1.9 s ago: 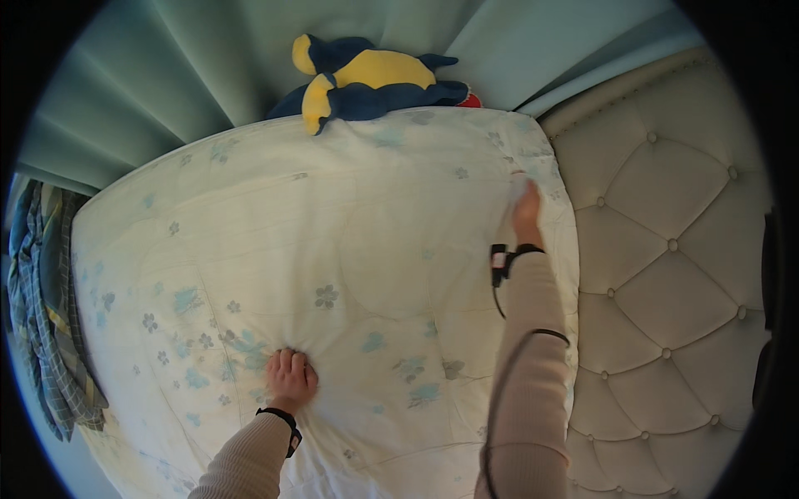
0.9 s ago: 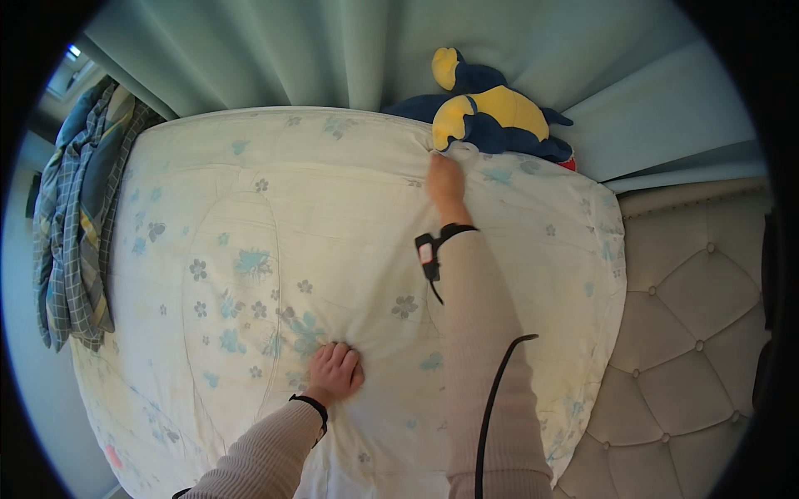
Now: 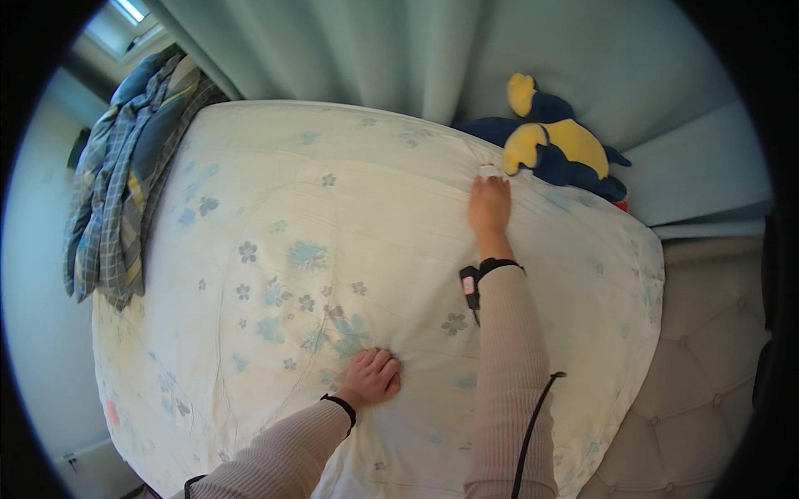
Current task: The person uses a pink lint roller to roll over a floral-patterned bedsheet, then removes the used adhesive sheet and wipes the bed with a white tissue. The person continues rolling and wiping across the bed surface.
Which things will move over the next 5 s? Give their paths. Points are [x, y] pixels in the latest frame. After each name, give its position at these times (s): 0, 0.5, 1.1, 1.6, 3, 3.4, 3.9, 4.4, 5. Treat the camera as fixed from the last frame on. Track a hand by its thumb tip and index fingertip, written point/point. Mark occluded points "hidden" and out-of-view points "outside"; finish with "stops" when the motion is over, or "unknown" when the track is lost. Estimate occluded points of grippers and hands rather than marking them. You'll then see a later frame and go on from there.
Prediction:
white tissue: [491, 172] [354, 218] [317, 328] [309, 347] [274, 284] [301, 302] [578, 367] [509, 475] [506, 466]
left hand: [394, 373]/[395, 367] [400, 376]/[399, 365] [407, 381]/[411, 363] [409, 379]/[411, 366] [403, 373]/[406, 364] [402, 392]/[401, 363] [394, 369]/[392, 362] [389, 354]/[387, 350] [418, 390]/[422, 382]
right hand: [477, 175]/[484, 177] [344, 254]/[340, 233] [319, 333]/[316, 322] [310, 360]/[312, 354] [284, 283]/[267, 288] [314, 325]/[303, 313] [584, 418]/[585, 391] [511, 494]/[517, 479] [508, 488]/[511, 472]

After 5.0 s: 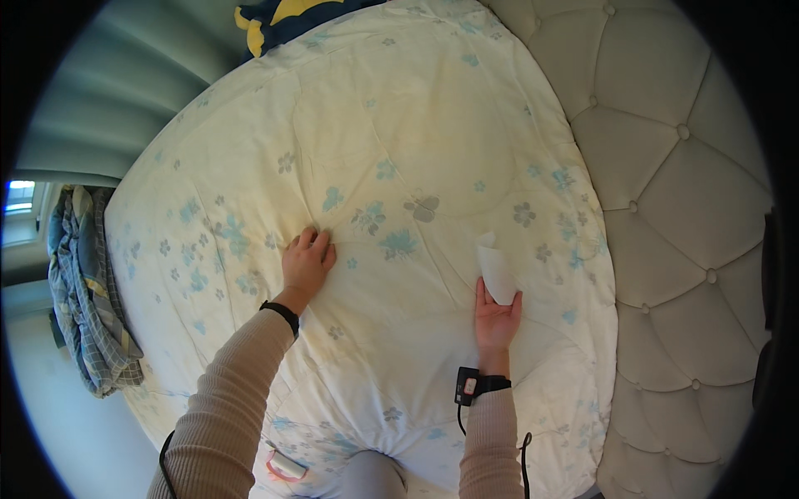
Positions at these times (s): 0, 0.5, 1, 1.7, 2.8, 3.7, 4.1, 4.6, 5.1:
white tissue: [497, 269] [411, 181] [467, 173] [386, 163] [550, 145] [487, 154] [483, 160] [487, 166] [478, 159]
left hand: [330, 246]/[328, 237] [327, 253]/[326, 251] [329, 256]/[328, 252] [330, 257]/[329, 253] stops
right hand: [522, 292]/[509, 272] [396, 211]/[396, 192] [445, 204]/[444, 196] [377, 182]/[379, 174] [512, 146]/[508, 135] [441, 174]/[472, 143] [481, 157]/[509, 140] [453, 181]/[489, 149] [455, 177]/[479, 144]

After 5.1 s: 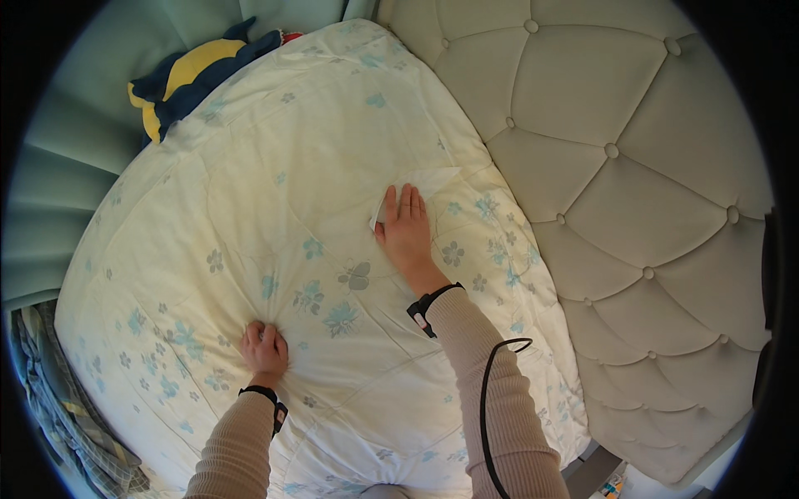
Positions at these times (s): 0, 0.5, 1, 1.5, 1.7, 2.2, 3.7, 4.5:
white tissue: [397, 203] [532, 178] [465, 161] [480, 170] [437, 190] [437, 206] [448, 201] [392, 105]
left hand: [276, 335]/[275, 333] [277, 336]/[275, 335] [277, 337]/[275, 336] [277, 336]/[275, 336] [277, 336]/[275, 336] [277, 336]/[275, 335] [378, 244]/[390, 220] [377, 249]/[387, 229]
right hand: [378, 225]/[395, 189] [530, 201]/[527, 187] [457, 171]/[461, 161] [458, 210]/[461, 187] [432, 216]/[433, 198] [429, 222]/[428, 207] [445, 204]/[441, 198] [393, 113]/[396, 106]

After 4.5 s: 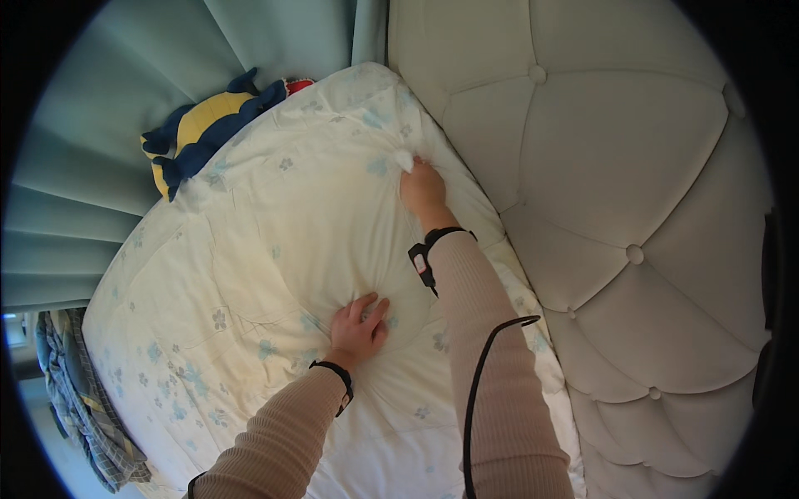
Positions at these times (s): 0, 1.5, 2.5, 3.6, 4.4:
white tissue: [406, 161] [484, 250] [536, 324] [512, 450] [428, 436]
left hand: [377, 321]/[387, 304] [376, 321]/[384, 303] [369, 318]/[378, 299] [366, 307]/[376, 291] [374, 458]/[376, 449]
right hand: [405, 171]/[411, 161] [471, 261]/[465, 248] [526, 337]/[523, 320] [475, 461]/[486, 441] [422, 440]/[431, 421]

